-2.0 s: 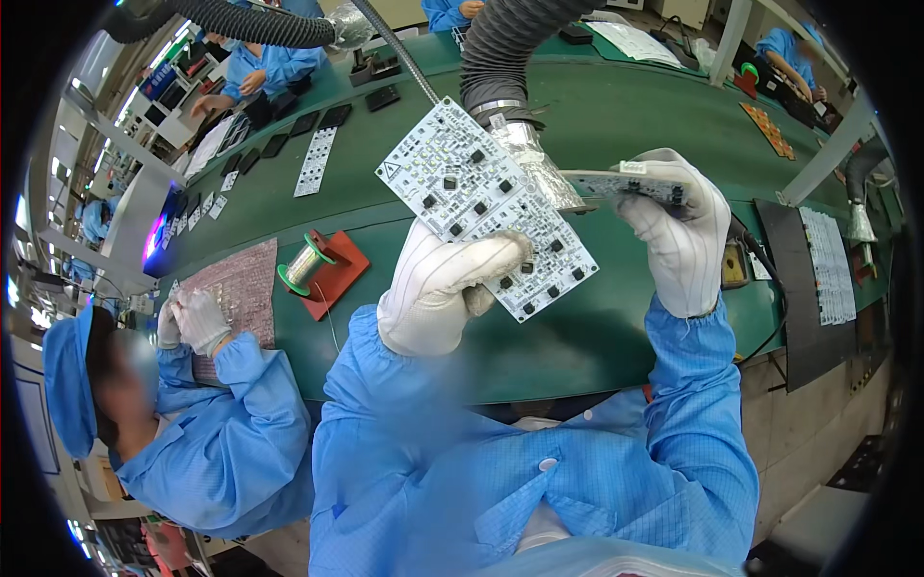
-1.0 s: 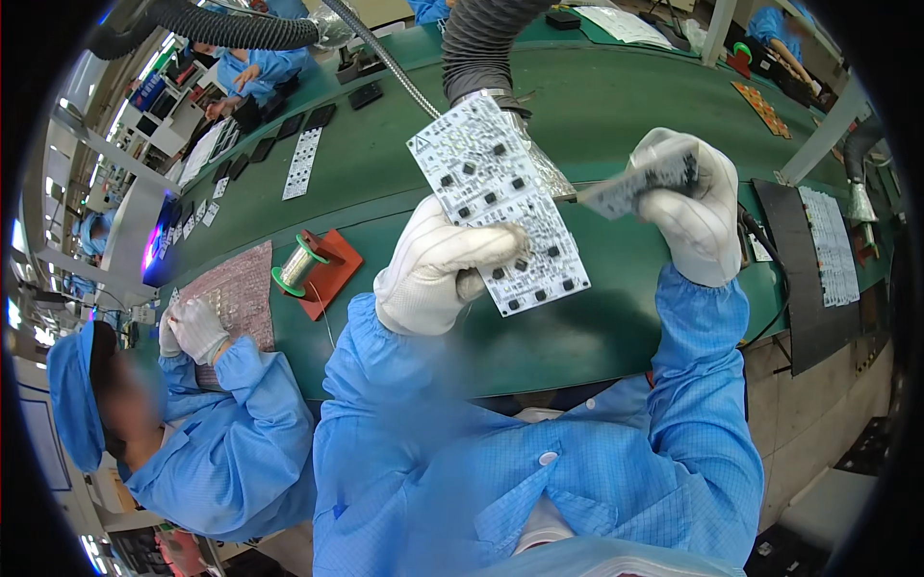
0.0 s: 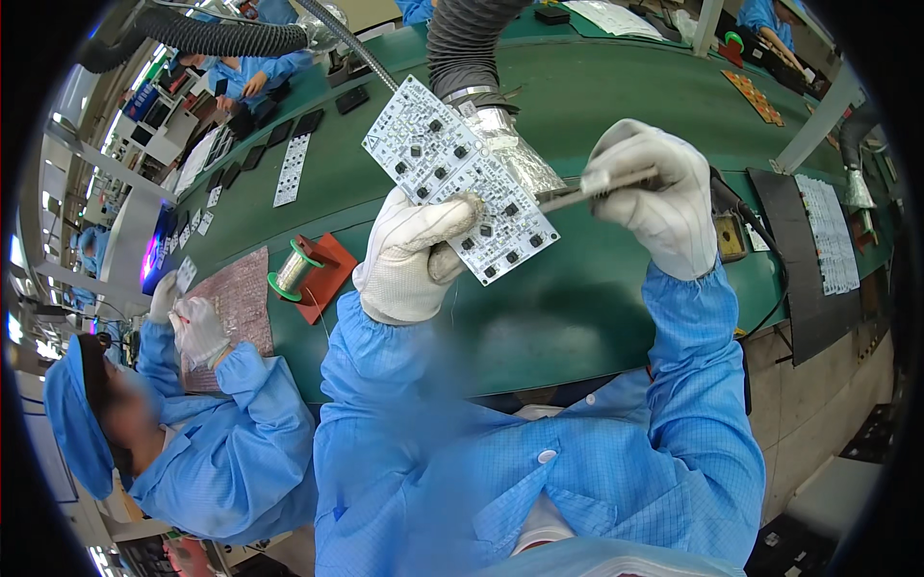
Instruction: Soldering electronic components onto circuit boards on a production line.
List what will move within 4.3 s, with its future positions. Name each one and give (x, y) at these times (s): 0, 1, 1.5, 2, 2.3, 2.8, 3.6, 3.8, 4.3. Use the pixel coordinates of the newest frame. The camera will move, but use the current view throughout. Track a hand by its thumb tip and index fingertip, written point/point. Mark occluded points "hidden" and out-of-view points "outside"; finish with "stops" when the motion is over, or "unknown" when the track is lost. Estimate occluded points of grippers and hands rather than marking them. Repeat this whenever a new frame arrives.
small white circuit board: (599, 189) (628, 222) (618, 180) (638, 127) (632, 165) (631, 147) (668, 116) (645, 126) (601, 142)
small white circuit board: (422, 140) (428, 141) (518, 192) (539, 209) (533, 195) (533, 202) (482, 163) (374, 157) (364, 173)
small white circuit board: (497, 224) (500, 232) (542, 294) (544, 316) (540, 308) (527, 312) (533, 248) (483, 182) (469, 173)
left hand: (464, 220)/(455, 177) (466, 236)/(469, 195) (501, 309)/(536, 278) (527, 306)/(556, 277) (522, 301)/(544, 261) (519, 292)/(519, 295) (521, 268)/(532, 226) (474, 214)/(474, 175) (430, 184)/(456, 159)
right hand: (597, 219)/(603, 190) (620, 243)/(620, 206) (625, 199)/(625, 164) (626, 165)/(632, 144) (639, 199)/(632, 169) (640, 179)/(636, 157) (665, 137)/(662, 107) (645, 138)/(644, 123) (609, 173)/(592, 147)

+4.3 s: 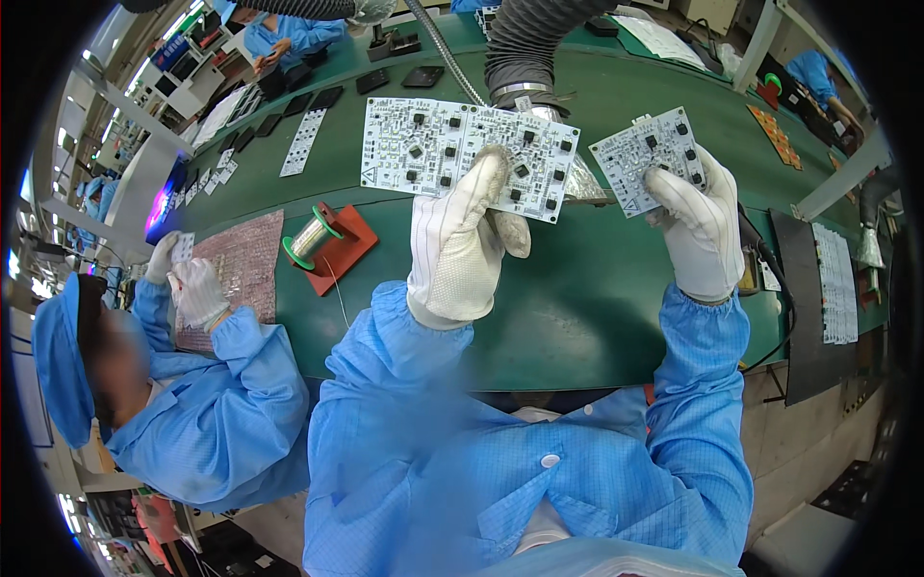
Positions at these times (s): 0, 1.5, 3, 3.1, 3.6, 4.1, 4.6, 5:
small white circuit board: (648, 160) (638, 146) (691, 160) (653, 193) (684, 111) (631, 130) (622, 132) (605, 136)
small white circuit board: (414, 146) (441, 154) (461, 147) (468, 149) (470, 142) (461, 132) (554, 135) (517, 181)
small white circuit board: (521, 166) (535, 162) (557, 182) (566, 190) (568, 193) (559, 184) (644, 173) (618, 204)
left hand: (482, 169)/(510, 149) (481, 160)/(521, 155) (511, 173)/(548, 169) (513, 173)/(549, 173) (527, 184)/(547, 195) (535, 200)/(537, 194) (457, 162)/(492, 134) (530, 204)/(530, 175)
right hand: (650, 191)/(639, 163) (656, 160)/(640, 130) (703, 165)/(677, 143) (683, 165)/(659, 149) (695, 123)/(688, 115) (661, 123)/(671, 119) (668, 171)/(642, 161) (619, 208)/(624, 180)

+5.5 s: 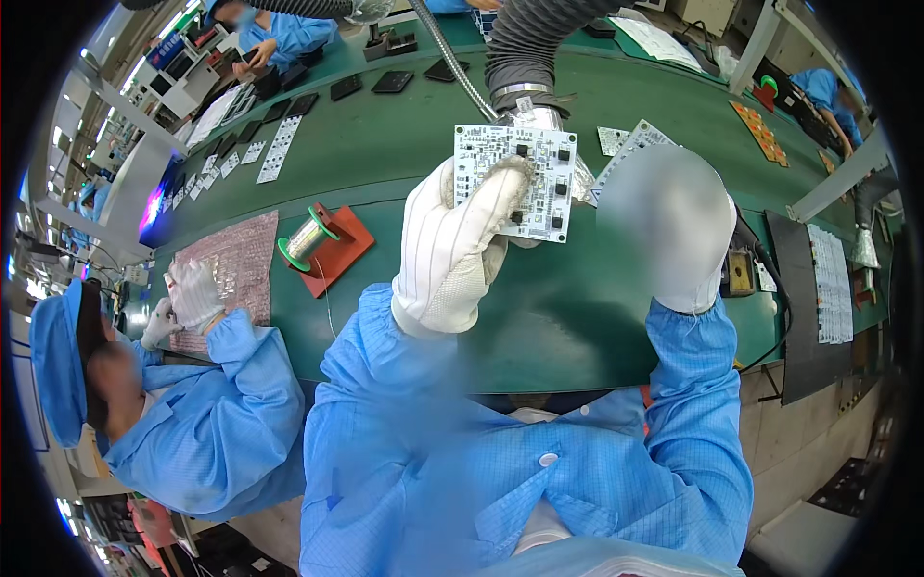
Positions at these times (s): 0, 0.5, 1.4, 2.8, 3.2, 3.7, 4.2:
small white circuit board: (515, 182) (503, 177) (517, 177) (528, 181) (529, 171) (562, 211) (558, 202)
small white circuit board: (642, 170) (624, 182) (653, 192) (646, 240) (662, 198) (669, 179) (661, 189)
left hand: (519, 219)/(525, 163) (515, 203)/(513, 158) (522, 186)/(528, 166) (526, 209)/(544, 169) (535, 231)/(563, 193) (535, 263)/(587, 227) (534, 254)/(579, 206)
right hand: (660, 175)/(650, 162) (624, 187)/(626, 164) (645, 206)/(656, 178) (636, 264)/(644, 220) (659, 202)/(664, 178) (675, 163)/(668, 160) (670, 180)/(662, 171)

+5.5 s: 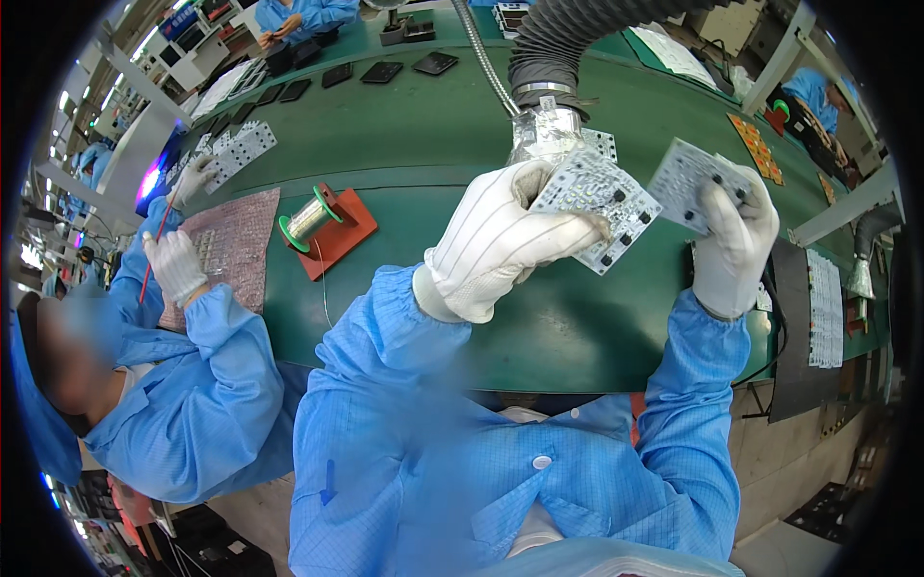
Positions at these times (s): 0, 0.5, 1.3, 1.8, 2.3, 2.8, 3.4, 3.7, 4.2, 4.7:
small white circuit board: (596, 209) (541, 191) (572, 232) (602, 252) (598, 271) (618, 283) stops
small white circuit board: (697, 188) (669, 191) (666, 201) (676, 199) (669, 204) (672, 208) (680, 207) (685, 214) (682, 211) (676, 211)
left hand: (565, 251)/(594, 232) (525, 234)/(560, 204) (542, 265)/(579, 240) (564, 286)/(599, 257) (576, 289)/(603, 275) (587, 302)/(611, 288) (597, 297)/(611, 288) (592, 291)/(610, 282) (603, 292)/(613, 283) (590, 302)/(610, 286)
right hand: (707, 189)/(703, 169) (674, 189)/(672, 168) (682, 199)/(684, 179) (672, 199)/(678, 184) (681, 196)/(678, 187) (677, 208)/(681, 186) (682, 204)/(684, 183) (687, 203)/(686, 195) (687, 201)/(686, 189) (676, 209)/(682, 189)

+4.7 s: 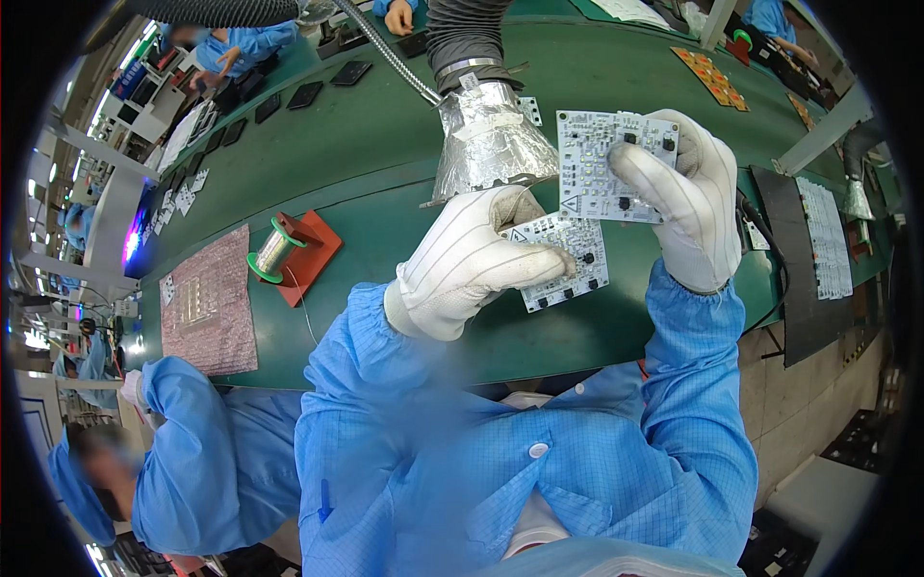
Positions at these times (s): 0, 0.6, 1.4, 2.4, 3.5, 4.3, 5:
small white circuit board: (557, 260) (557, 257) (509, 232) (408, 114) (321, 133) stops
small white circuit board: (616, 166) (625, 169) (723, 149) (595, 97) hidden hidden (443, 116)
long circuit board strip: (707, 81) (707, 81) (707, 81) (707, 81) (707, 81) (707, 81) (671, 56)
left hand: (537, 286)/(560, 263) (539, 281)/(559, 264) (531, 255)/(527, 236) (404, 134)/(393, 131) (402, 126)/(376, 119) (394, 127)/(381, 135) (394, 120)/(386, 133)
right hand: (615, 164)/(619, 140) (623, 170)/(625, 148) (690, 125)/(665, 116) (579, 117)/(606, 101) (524, 103)/(550, 96) (633, 74)/(639, 76) (681, 58)/(684, 58)

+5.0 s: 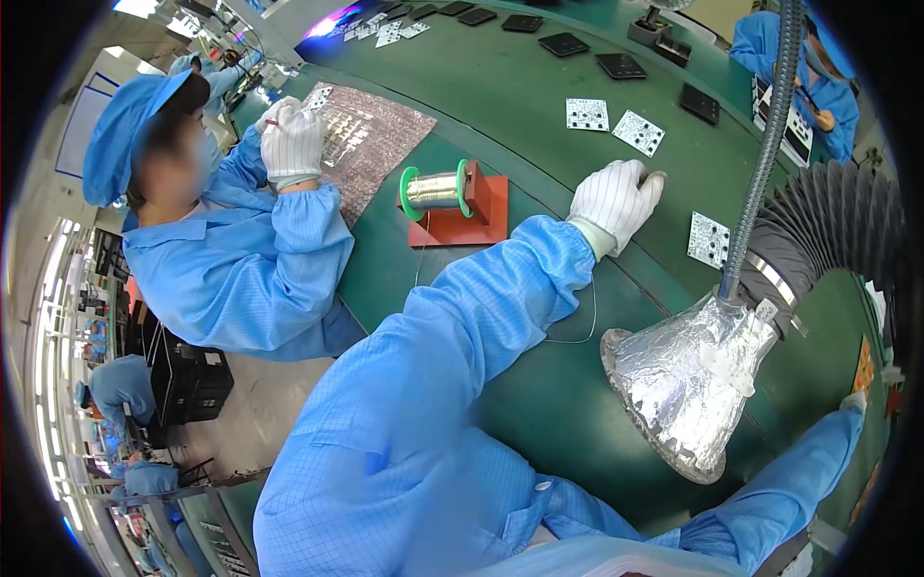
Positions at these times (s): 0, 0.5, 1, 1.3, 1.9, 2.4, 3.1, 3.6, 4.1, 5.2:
long circuit board strip: (862, 372) (870, 363) (847, 417) (746, 499) (571, 405) (595, 435) stops
soldering iron: (762, 536) (762, 536) (762, 536) (762, 536) (762, 536) (766, 535) (701, 525) (677, 524) (679, 521) (621, 550)
left hand: (657, 183)/(639, 182) (655, 186)/(640, 182) (663, 186)/(651, 184) (639, 231)/(639, 220) (523, 395)/(530, 358) (564, 406)/(581, 381) (586, 462)/(595, 454) (582, 447)/(587, 441) (549, 409)/(554, 409) (609, 470)/(615, 470)

